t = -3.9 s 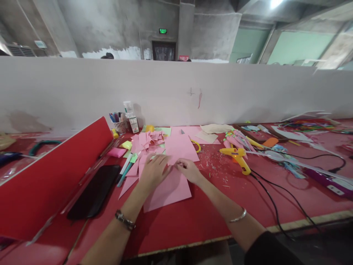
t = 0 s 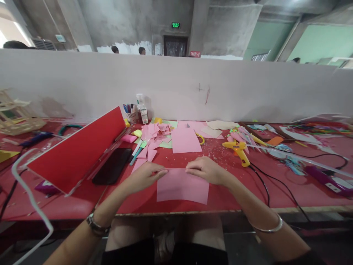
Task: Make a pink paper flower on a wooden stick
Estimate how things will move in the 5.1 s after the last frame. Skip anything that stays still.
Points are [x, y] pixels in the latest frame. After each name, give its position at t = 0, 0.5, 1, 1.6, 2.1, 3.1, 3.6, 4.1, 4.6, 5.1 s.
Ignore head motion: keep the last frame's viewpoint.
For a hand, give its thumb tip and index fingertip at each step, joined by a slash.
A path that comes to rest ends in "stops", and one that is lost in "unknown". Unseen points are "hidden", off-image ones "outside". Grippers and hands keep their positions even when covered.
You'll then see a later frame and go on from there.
pink folding paper: [182, 185] [188, 193] [167, 178] [178, 167] [175, 158] [181, 186] [185, 187] stops
left hand: [168, 171]/[161, 180] [174, 168]/[165, 181] [154, 162]/[143, 172] [161, 168]/[157, 175] [164, 158]/[160, 167] [159, 169]/[166, 164] [177, 174]/[178, 166] [176, 175]/[178, 164] [178, 176]/[180, 164] [182, 184]/[182, 169]
right hand: [185, 171]/[186, 177] [181, 170]/[181, 175] [204, 165]/[204, 169] [191, 161]/[191, 166] [177, 178]/[186, 158] [202, 168]/[200, 159] [204, 168]/[201, 162] [204, 173]/[198, 171] [206, 174]/[199, 174] [208, 180]/[203, 171]

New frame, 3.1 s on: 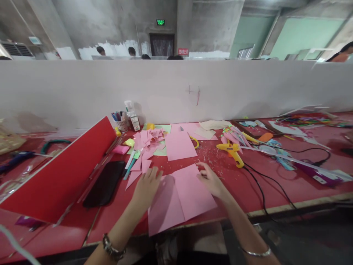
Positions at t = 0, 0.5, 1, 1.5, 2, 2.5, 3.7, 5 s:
pink folding paper: [178, 197] [183, 197] [181, 198] [182, 198] [183, 196] [171, 197] [171, 201] [185, 199]
pink paper half sheet: hidden hidden hidden hidden hidden [203, 192] [182, 153] [182, 153]
left hand: [154, 182]/[161, 175] [173, 185]/[173, 175] [172, 186]/[174, 173] [174, 187]/[175, 173] [179, 195]/[178, 178] [182, 196]/[183, 183] [159, 226]/[172, 207] [172, 209]/[172, 189]
right hand: [198, 175]/[195, 166] [200, 175]/[196, 169] [200, 180]/[194, 178] [202, 181]/[196, 181] [204, 187]/[199, 178] [215, 188]/[207, 180] [188, 155]/[185, 149] [200, 200]/[192, 201]

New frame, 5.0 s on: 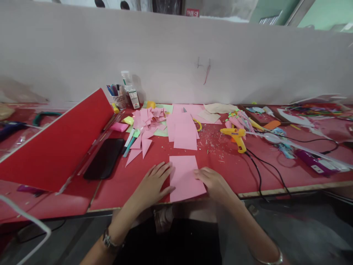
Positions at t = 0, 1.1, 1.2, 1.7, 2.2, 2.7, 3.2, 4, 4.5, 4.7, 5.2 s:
pink folding paper: [185, 177] [178, 174] [177, 174] [178, 174] [177, 173] [177, 173] [177, 170] [178, 173] [179, 170] stops
left hand: [172, 186]/[173, 168] [176, 185]/[172, 161] [175, 184]/[172, 160] [175, 185]/[171, 160] [176, 187]/[172, 160] [175, 188]/[172, 160] [174, 190]/[178, 183] [173, 195]/[177, 175] [173, 197]/[177, 174] stops
right hand: [200, 179]/[191, 180] [175, 168]/[177, 169] [175, 168]/[177, 168] [173, 166]/[178, 168] [175, 164]/[178, 166] [176, 164]/[179, 167] [177, 164]/[179, 167] [176, 164]/[179, 167] [186, 181]/[180, 179] [185, 202]/[172, 196] [190, 191]/[184, 182]

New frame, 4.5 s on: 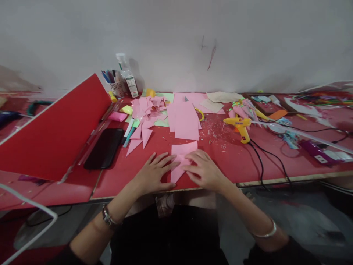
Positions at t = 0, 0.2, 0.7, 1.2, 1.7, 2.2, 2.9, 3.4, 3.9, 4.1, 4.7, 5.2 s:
pink folding paper: [181, 160] [182, 159] [182, 159] [182, 161] [181, 157] [178, 167] [176, 174] [177, 172] [177, 167] [177, 167] [177, 164] [176, 167]
left hand: [175, 185]/[179, 164] [174, 186]/[178, 164] [174, 187]/[179, 163] [172, 193]/[178, 163] [185, 193]/[186, 167] [175, 193]/[178, 174] [165, 183]/[175, 178] [168, 185]/[172, 179] [168, 176]/[160, 181] [166, 174]/[157, 181] [160, 178]/[174, 171] [147, 182]/[165, 179]
right hand: [188, 171]/[182, 168] [187, 190]/[174, 185] [192, 180]/[185, 172] [204, 164]/[197, 157] [200, 169]/[193, 160] [186, 195]/[182, 170] [186, 186]/[179, 177] [183, 182]/[179, 181] [179, 174]/[186, 177] [179, 172]/[188, 176] [179, 172]/[186, 174] [179, 172]/[185, 173]

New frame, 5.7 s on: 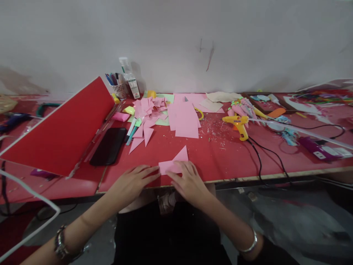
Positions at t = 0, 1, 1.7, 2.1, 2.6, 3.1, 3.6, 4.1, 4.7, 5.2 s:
pink folding paper: [175, 163] [177, 164] [173, 159] [184, 161] [186, 162] [184, 163] [185, 163] [180, 160] [180, 157] [175, 158]
left hand: [140, 180]/[159, 174] [139, 181]/[159, 175] [157, 167]/[164, 158] [171, 164]/[174, 158] [174, 160]/[178, 151] [177, 160]/[179, 152] [176, 161]/[179, 151] [178, 164]/[182, 154] [180, 167]/[184, 156] [180, 167]/[185, 156]
right hand: [174, 178]/[166, 170] [192, 177]/[186, 169] [184, 161]/[179, 166] [193, 153]/[186, 161] [188, 147]/[184, 147] [185, 149]/[183, 148] [186, 151]/[184, 153] [188, 153]/[187, 150] [193, 157]/[187, 156] [195, 159]/[188, 161]

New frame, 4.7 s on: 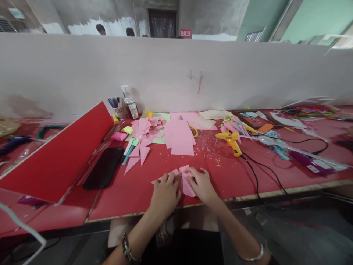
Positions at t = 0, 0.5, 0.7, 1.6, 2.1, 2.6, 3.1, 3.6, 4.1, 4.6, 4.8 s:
pink folding paper: [175, 177] [171, 177] [170, 178] [172, 182] [172, 183] [175, 174] [175, 174] [175, 175] [180, 171] [177, 181] [179, 187]
narrow pink paper strip: [187, 181] [188, 181] [189, 181] [195, 180] [203, 182] [195, 172] [150, 149] [146, 124] stops
left hand: [176, 187]/[179, 174] [176, 187]/[180, 175] [177, 190]/[184, 179] [188, 218]/[187, 183] [185, 217]/[187, 183] [190, 199]/[187, 173] [147, 156]/[148, 152] [146, 129]/[146, 132] [150, 131]/[147, 120] [170, 199]/[183, 176] [169, 212]/[181, 184]
right hand: [189, 176]/[183, 174] [191, 178]/[185, 181] [190, 178]/[184, 180] [191, 187]/[188, 187] [202, 189]/[196, 191] [195, 180]/[186, 178] [175, 182]/[176, 164] [175, 182]/[173, 169] [183, 180]/[176, 169] [188, 186]/[179, 189] [191, 189]/[183, 193]

